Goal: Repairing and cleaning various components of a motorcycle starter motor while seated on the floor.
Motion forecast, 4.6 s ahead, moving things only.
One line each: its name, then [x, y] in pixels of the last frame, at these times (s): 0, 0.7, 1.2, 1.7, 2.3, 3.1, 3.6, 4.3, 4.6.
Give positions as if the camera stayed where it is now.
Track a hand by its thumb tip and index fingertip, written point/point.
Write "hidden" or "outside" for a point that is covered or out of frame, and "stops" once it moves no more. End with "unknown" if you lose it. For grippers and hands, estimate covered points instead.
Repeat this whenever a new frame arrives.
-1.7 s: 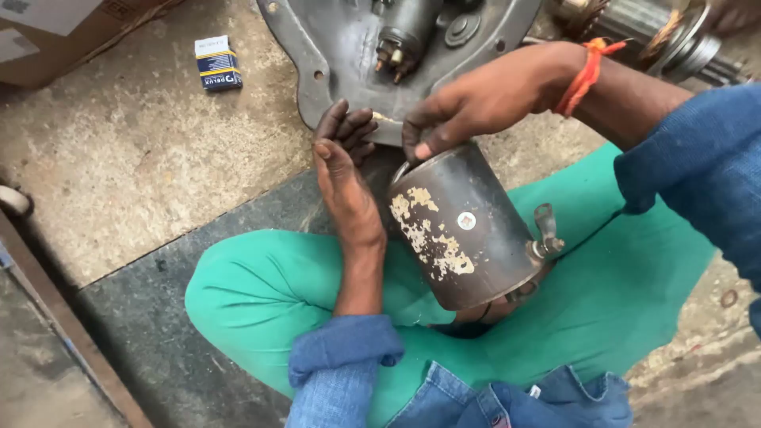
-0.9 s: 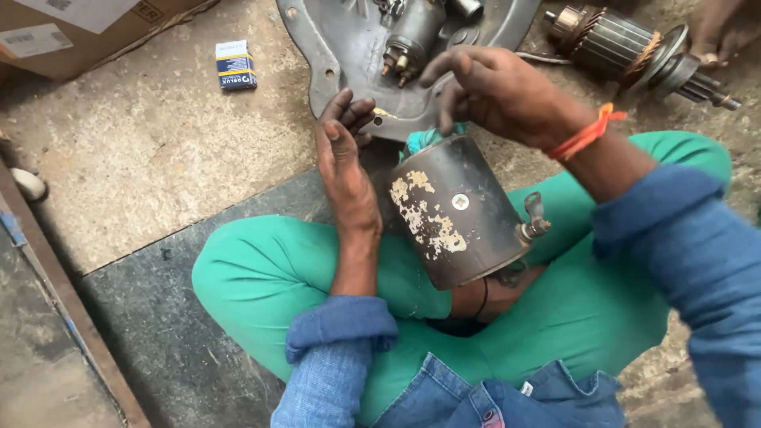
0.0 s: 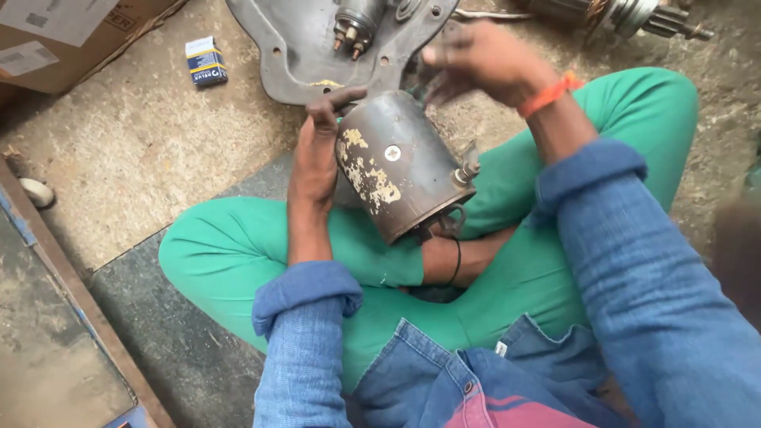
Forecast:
cylindrical metal starter motor housing: [401, 165] [415, 165] [415, 160] [409, 151] [429, 152] [407, 163] [441, 152] [396, 147] [388, 143]
teal cleaning rag: hidden [665, 83] [419, 239] [420, 225] [446, 221] [471, 221] [519, 189] [441, 177] [398, 171]
left hand: [313, 107]/[360, 92] [359, 108]/[373, 89] [359, 97]/[365, 126] [332, 87]/[350, 130] [352, 92]/[377, 126] [350, 98]/[362, 106] [361, 141]/[391, 90] [336, 108]/[367, 80] [322, 103]/[354, 76]
right hand: [422, 72]/[416, 78] outside/[741, 121] [423, 250]/[424, 210] [390, 262]/[389, 189] [412, 243]/[416, 180] [409, 227]/[388, 195] [426, 216]/[419, 175] [420, 237]/[412, 189] [438, 202]/[383, 146]

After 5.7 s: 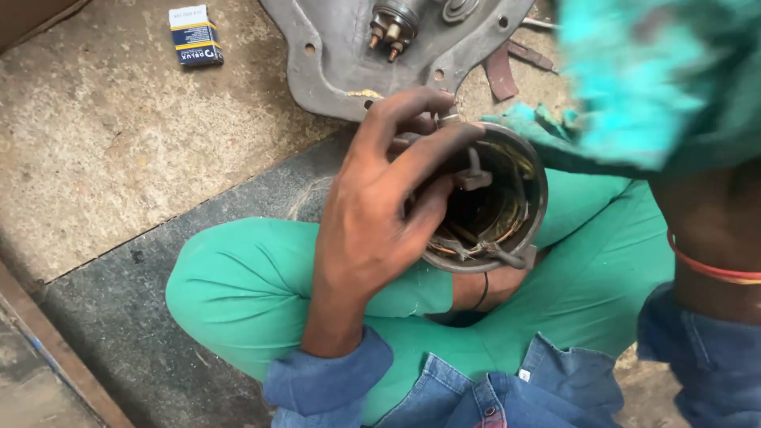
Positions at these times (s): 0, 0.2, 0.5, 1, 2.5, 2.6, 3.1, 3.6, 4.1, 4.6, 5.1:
cylindrical metal starter motor housing: [476, 199] [479, 211] [475, 220] [481, 214] [488, 161] [497, 170] [492, 204] [474, 193] [459, 191] [463, 186] [454, 187]
teal cleaning rag: [617, 127] [650, 100] [415, 112] [498, 94] [554, 247] [627, 217] [543, 121] [532, 161] [519, 189] [490, 134] [527, 200]
left hand: [447, 184]/[470, 131] [458, 160]/[455, 139] [432, 147]/[436, 126] [457, 149]/[451, 122] [527, 245]/[548, 207] [529, 271]/[547, 243] [491, 170]/[491, 102] [439, 122]/[424, 116] [404, 120]/[390, 103] [399, 117]/[383, 108] [395, 115]/[381, 106]

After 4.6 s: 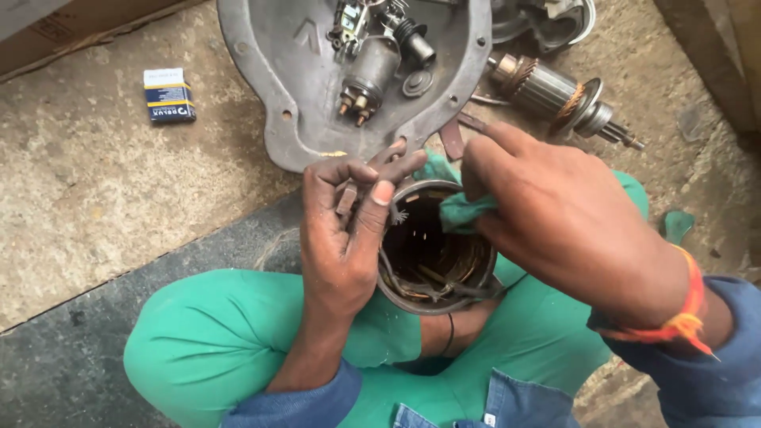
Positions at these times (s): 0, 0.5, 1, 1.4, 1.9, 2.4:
teal cleaning rag: [458, 204] [488, 258] [401, 262] [411, 247] [453, 259] [474, 250]
right hand: [480, 222]/[478, 185] [497, 261]/[498, 224] [427, 304]/[400, 274] [450, 297]/[405, 277] [509, 316]/[489, 286] [534, 306]/[485, 276]

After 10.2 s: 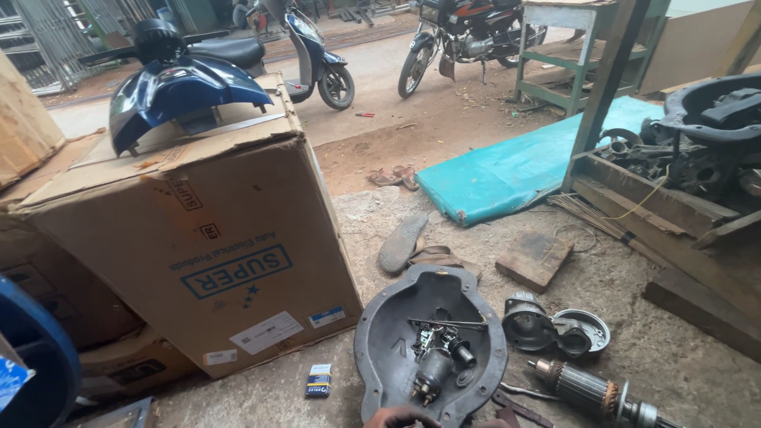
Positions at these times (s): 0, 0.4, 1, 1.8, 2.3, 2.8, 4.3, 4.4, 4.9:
teal cleaning rag: hidden hidden hidden [475, 427] hidden hidden [457, 423] [450, 414] [449, 404]
left hand: [422, 426]/[430, 425] [428, 425]/[436, 422] [429, 417]/[438, 417] [427, 419]/[437, 417] [430, 418]/[441, 417] [432, 423]/[442, 422] outside/[397, 415] outside/[395, 416] [397, 424]/[392, 411]

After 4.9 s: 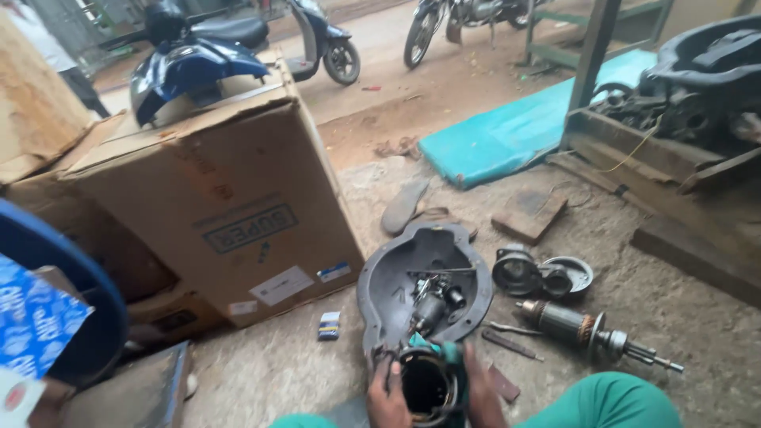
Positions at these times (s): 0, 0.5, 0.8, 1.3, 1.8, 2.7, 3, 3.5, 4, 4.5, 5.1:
cylindrical metal starter motor housing: [430, 386] [430, 386] [432, 389] [435, 401] [452, 424] [445, 419] [460, 423] [458, 426] [452, 427] outside outside
teal cleaning rag: [440, 348] [442, 349] [428, 347] [445, 360] [467, 376] [506, 408] [487, 399] outside outside [511, 412] outside
left hand: [393, 366]/[390, 356] [397, 360]/[390, 353] [401, 361]/[393, 354] [413, 371]/[408, 359] [435, 385]/[435, 370] [422, 383]/[427, 374] [457, 378]/[462, 368] [456, 380]/[464, 373] [418, 374]/[436, 373] [408, 352]/[429, 369] [399, 344]/[425, 357]
right hand: [460, 374]/[440, 378] [444, 351]/[431, 364] [436, 338]/[419, 336] [468, 375]/[454, 373] [480, 392]/[465, 389] [524, 386]/[506, 388] [511, 390]/[497, 387] [503, 425]/[487, 415] outside/[511, 416] outside outside

